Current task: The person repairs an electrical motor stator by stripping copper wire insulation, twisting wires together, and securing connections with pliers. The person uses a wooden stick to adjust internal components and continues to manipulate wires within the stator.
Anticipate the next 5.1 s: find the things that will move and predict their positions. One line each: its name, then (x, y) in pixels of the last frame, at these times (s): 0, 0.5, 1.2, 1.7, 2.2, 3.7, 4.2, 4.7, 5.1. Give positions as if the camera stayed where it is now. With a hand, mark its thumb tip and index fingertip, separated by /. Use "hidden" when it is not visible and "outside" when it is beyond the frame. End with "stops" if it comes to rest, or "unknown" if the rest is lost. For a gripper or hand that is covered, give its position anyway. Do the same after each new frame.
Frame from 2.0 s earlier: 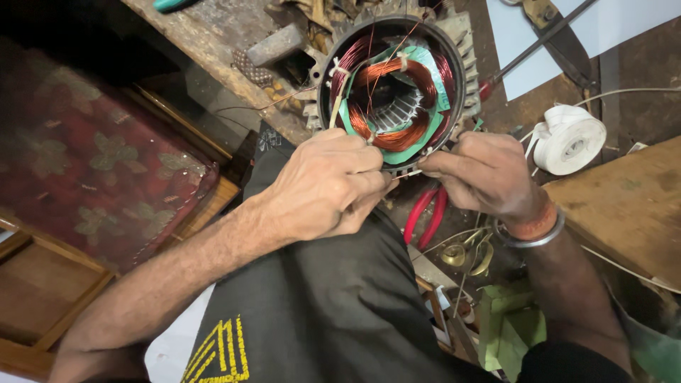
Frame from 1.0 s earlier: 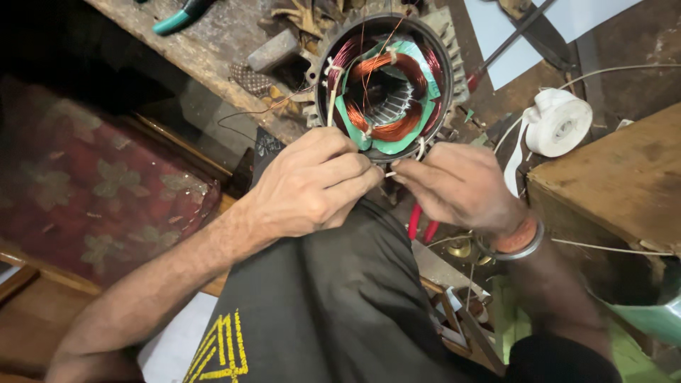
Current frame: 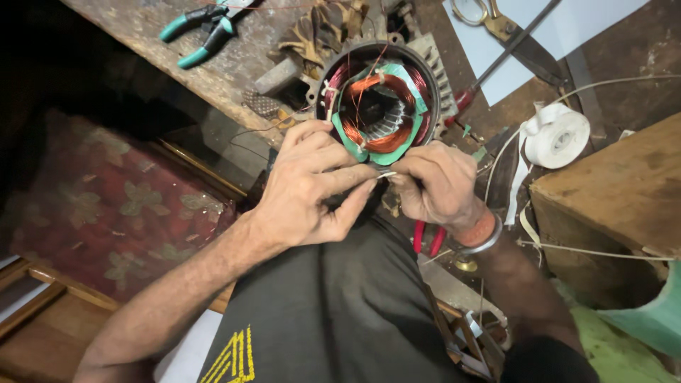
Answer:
short cream insulating sleeve: (386, 174) (383, 173) (385, 171) (389, 173) (381, 173) (391, 108) (378, 127) (370, 141) (377, 147)
left hand: (366, 188)/(374, 174) (356, 193)/(375, 170) (365, 181)/(365, 163) (380, 177)/(370, 167) (363, 187)/(361, 168) (356, 112)/(367, 73) (339, 119)/(341, 102) (329, 139)/(336, 116) (348, 133)/(335, 120)
right hand: (388, 169)/(400, 161) (390, 172)/(396, 164) (399, 174)/(401, 165) (397, 175)/(402, 166) (401, 172)/(402, 165) (427, 124)/(430, 112) (413, 150)/(421, 145) (407, 159)/(415, 155) (412, 158)/(418, 155)

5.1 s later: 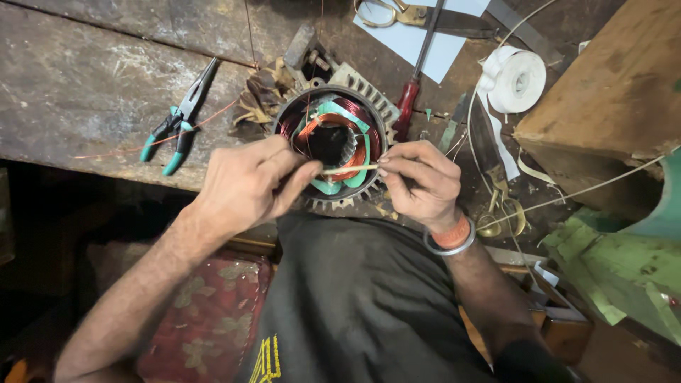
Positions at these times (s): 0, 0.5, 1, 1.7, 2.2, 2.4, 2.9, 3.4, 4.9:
short cream insulating sleeve: (348, 169) (342, 167) (354, 169) (345, 169) (345, 170) (350, 170) (345, 171) (356, 170) (353, 196)
left hand: (317, 170)/(301, 165) (308, 180)/(302, 167) (329, 181)/(307, 174) (312, 184)/(313, 168) (304, 185)/(307, 169) (317, 186)/(316, 172) (318, 189)/(317, 173) (330, 189)/(318, 175) (305, 201)/(284, 183)
right hand: (385, 164)/(387, 160) (380, 163)/(384, 158) (378, 164)/(381, 161) (377, 162)/(379, 160) (382, 163)/(392, 150) (382, 164)/(395, 159) (374, 166)/(381, 158) (385, 161)/(385, 150) (393, 181)/(393, 179)

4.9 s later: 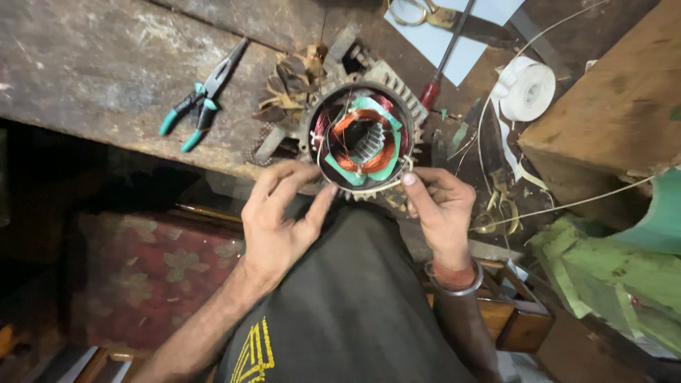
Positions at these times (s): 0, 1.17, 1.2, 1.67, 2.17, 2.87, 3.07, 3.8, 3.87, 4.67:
short cream insulating sleeve: (372, 189) hidden hidden hidden hidden (367, 174) (366, 174) (364, 186) stops
left hand: (331, 191)/(314, 172) (316, 158)/(309, 155) (318, 155)/(311, 152) (322, 140)/(317, 131) (324, 112)/(320, 107) (325, 134)/(314, 122) (324, 127)/(315, 122) (323, 128)/(318, 131) (322, 124)/(316, 128) (315, 140)/(309, 128)
right hand: (409, 177)/(408, 176) (389, 180)/(396, 178) (389, 178)/(397, 175) (384, 158)/(391, 152) (366, 121)/(376, 117) (385, 173)/(401, 164) (386, 173)/(403, 164) (382, 180)/(402, 171) (383, 180)/(402, 170) (395, 177)/(402, 165)

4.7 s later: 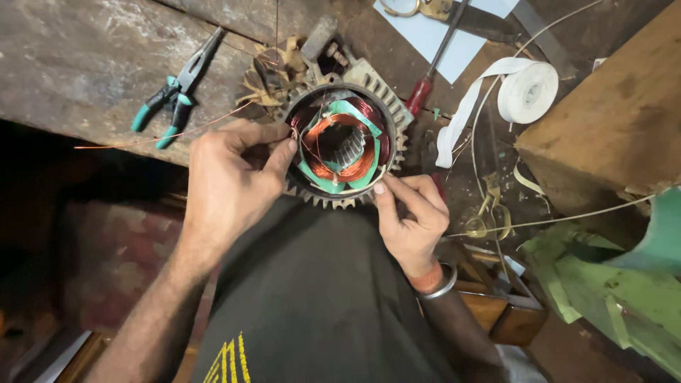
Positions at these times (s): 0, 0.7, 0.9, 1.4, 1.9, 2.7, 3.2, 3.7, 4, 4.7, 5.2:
motor stator with copper windings: (340, 141) (340, 141) (340, 141) (333, 143) (339, 132) (339, 138) (339, 138) (337, 142) (340, 131) stops
short cream insulating sleeve: (346, 195) (340, 205) (336, 204) (328, 196) hidden hidden hidden hidden hidden hidden hidden
left hand: (289, 147)/(283, 133) (285, 145)/(282, 133) (286, 152)/(285, 143) (264, 89)/(263, 59) (314, 182)/(270, 119) (189, 115)/(148, 81) (285, 153)/(281, 97) (351, 187)/(348, 158) (352, 173)/(338, 163) (368, 168)/(347, 156) (375, 154)/(364, 150)
right hand: (378, 185)/(386, 173) (373, 191)/(378, 179) (371, 191)/(376, 181) (388, 203)/(380, 184) (400, 151)/(402, 111) (433, 150)/(424, 143) (651, 302)/(616, 285) outside outside (407, 236)/(443, 223) (398, 192)/(407, 184)

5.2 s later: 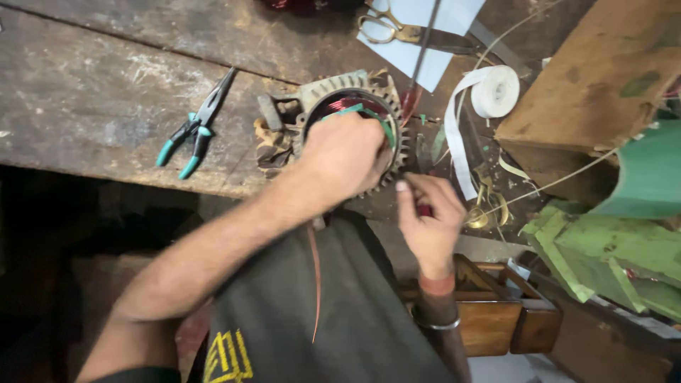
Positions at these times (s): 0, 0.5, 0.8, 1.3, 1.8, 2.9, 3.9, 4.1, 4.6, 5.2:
motor stator with copper windings: (349, 134) (347, 137) (347, 130) (360, 142) (351, 140) stops
left hand: (382, 149)/(372, 148) (295, 137)/(291, 122) (266, 149)/(255, 149) (269, 197)/(263, 176) (335, 153)/(315, 149) (318, 202)/(335, 182) (309, 191)/(334, 177) (318, 190)/(334, 177) (339, 178)/(334, 168) (349, 186)/(358, 171)
right hand: (406, 184)/(412, 176) (339, 157)/(343, 136) (325, 157)/(327, 137) (445, 173)/(435, 171) (284, 270)/(273, 259) (389, 241)/(379, 229) (389, 259)/(384, 247) (428, 176)/(430, 166) (427, 174)/(424, 165) (363, 206)/(366, 202)

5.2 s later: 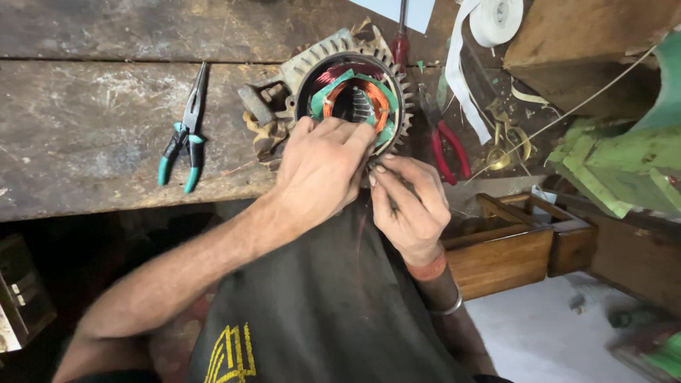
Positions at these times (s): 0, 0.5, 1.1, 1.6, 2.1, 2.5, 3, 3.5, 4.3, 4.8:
long cream sleeving cord: (566, 114) (566, 114) (566, 114) (566, 114) (566, 114) (566, 114) (564, 111) (553, 184) (610, 171) (522, 112)
left hand: (361, 157)/(366, 139) (370, 159)/(369, 147) (366, 168)/(376, 144) (373, 163)/(367, 155) (372, 159)/(363, 152) (379, 159)/(365, 153) (364, 108)/(359, 95) (267, 188)/(275, 170) (269, 170)/(282, 144) (283, 124)/(299, 159)
right hand: (380, 175)/(383, 170) (370, 176)/(376, 170) (385, 171)/(390, 162) (385, 166)/(397, 156) (391, 163)/(401, 148) (365, 214)/(373, 196) (473, 153)/(476, 164) (554, 192)/(551, 178) (587, 262)/(598, 255) (362, 169)/(369, 145)

